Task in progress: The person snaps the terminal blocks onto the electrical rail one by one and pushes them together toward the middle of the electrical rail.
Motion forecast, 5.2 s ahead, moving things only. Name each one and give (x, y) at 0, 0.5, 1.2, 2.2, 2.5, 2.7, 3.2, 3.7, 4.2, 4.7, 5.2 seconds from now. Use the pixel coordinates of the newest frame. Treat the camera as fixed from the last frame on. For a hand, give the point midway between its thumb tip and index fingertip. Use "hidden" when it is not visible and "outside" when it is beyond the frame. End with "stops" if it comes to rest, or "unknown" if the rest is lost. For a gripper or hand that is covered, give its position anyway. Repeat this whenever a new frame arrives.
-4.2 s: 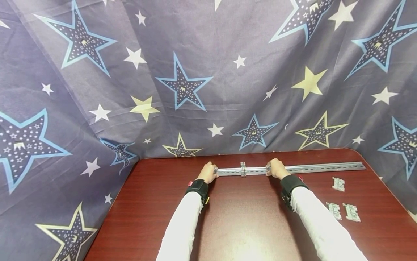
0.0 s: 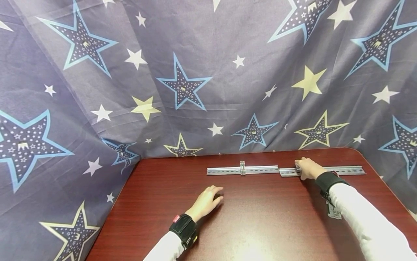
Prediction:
slotted silver metal rail: (321, 171) (317, 169) (299, 175) (276, 192) (273, 194) (271, 196) stops
left hand: (215, 191) (214, 191) (211, 190) (208, 191) (206, 192) (206, 193) (206, 194) (206, 195) (210, 195) (219, 195) (228, 199)
right hand: (291, 172) (286, 171) (267, 177) (247, 196) (243, 197) (243, 198) (242, 201) (244, 201) (243, 196) (268, 186) (281, 187)

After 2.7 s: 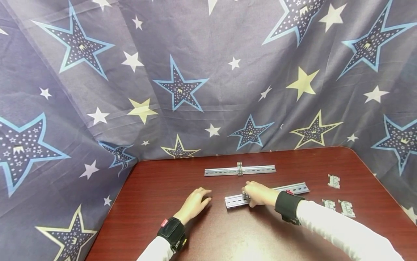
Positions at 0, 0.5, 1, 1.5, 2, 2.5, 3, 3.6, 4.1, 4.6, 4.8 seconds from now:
slotted silver metal rail: (268, 195) (266, 196) (266, 196) (266, 196) (266, 196) (265, 196) (266, 196) (265, 195) (257, 197) (250, 196) (247, 196)
left hand: (204, 194) (204, 195) (204, 196) (208, 196) (217, 195) (225, 199) (226, 201) (227, 201) (220, 200) (212, 199) (210, 198)
right hand: (241, 198) (240, 202) (241, 201) (241, 197) (265, 185) (278, 186) (284, 189) (283, 191) (277, 193) (269, 194) (267, 195)

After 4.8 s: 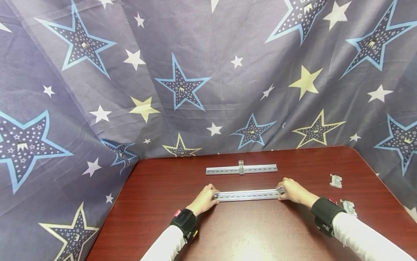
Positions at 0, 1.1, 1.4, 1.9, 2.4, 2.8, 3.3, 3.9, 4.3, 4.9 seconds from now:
gray terminal block: (336, 181) (336, 181) (336, 181) (336, 181) (336, 181) (334, 181) (333, 181) (333, 182) (331, 181) (328, 179)
right hand: (269, 194) (275, 186) (289, 175) (311, 172) (321, 176) (326, 178) unknown

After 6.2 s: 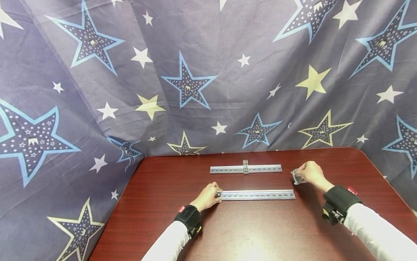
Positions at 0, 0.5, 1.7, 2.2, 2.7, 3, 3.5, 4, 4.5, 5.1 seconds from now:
gray terminal block: (298, 176) (282, 179) (248, 190) (238, 193) (234, 194) stops
right hand: (289, 174) (273, 177) (240, 186) (230, 188) (227, 191) (226, 190) (224, 188) stops

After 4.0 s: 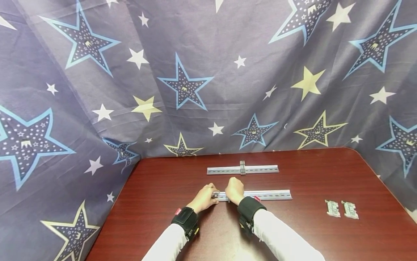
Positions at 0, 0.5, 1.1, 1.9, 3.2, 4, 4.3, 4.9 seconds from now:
right hand: (221, 187) (221, 185) (220, 186) (249, 181) (303, 188) (324, 201) (322, 203) (322, 207)

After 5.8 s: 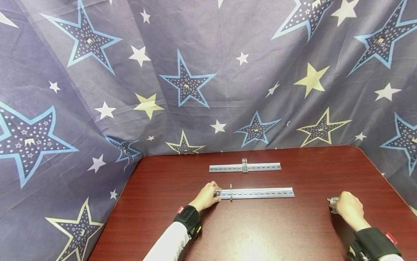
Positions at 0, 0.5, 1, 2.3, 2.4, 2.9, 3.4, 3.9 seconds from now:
gray terminal block: (335, 205) (334, 204) (327, 201) (286, 186) (282, 185) (269, 185) (257, 187) (248, 189)
right hand: (326, 203) (324, 201) (318, 199) (278, 182) (275, 183) (262, 182) (251, 183) (241, 186)

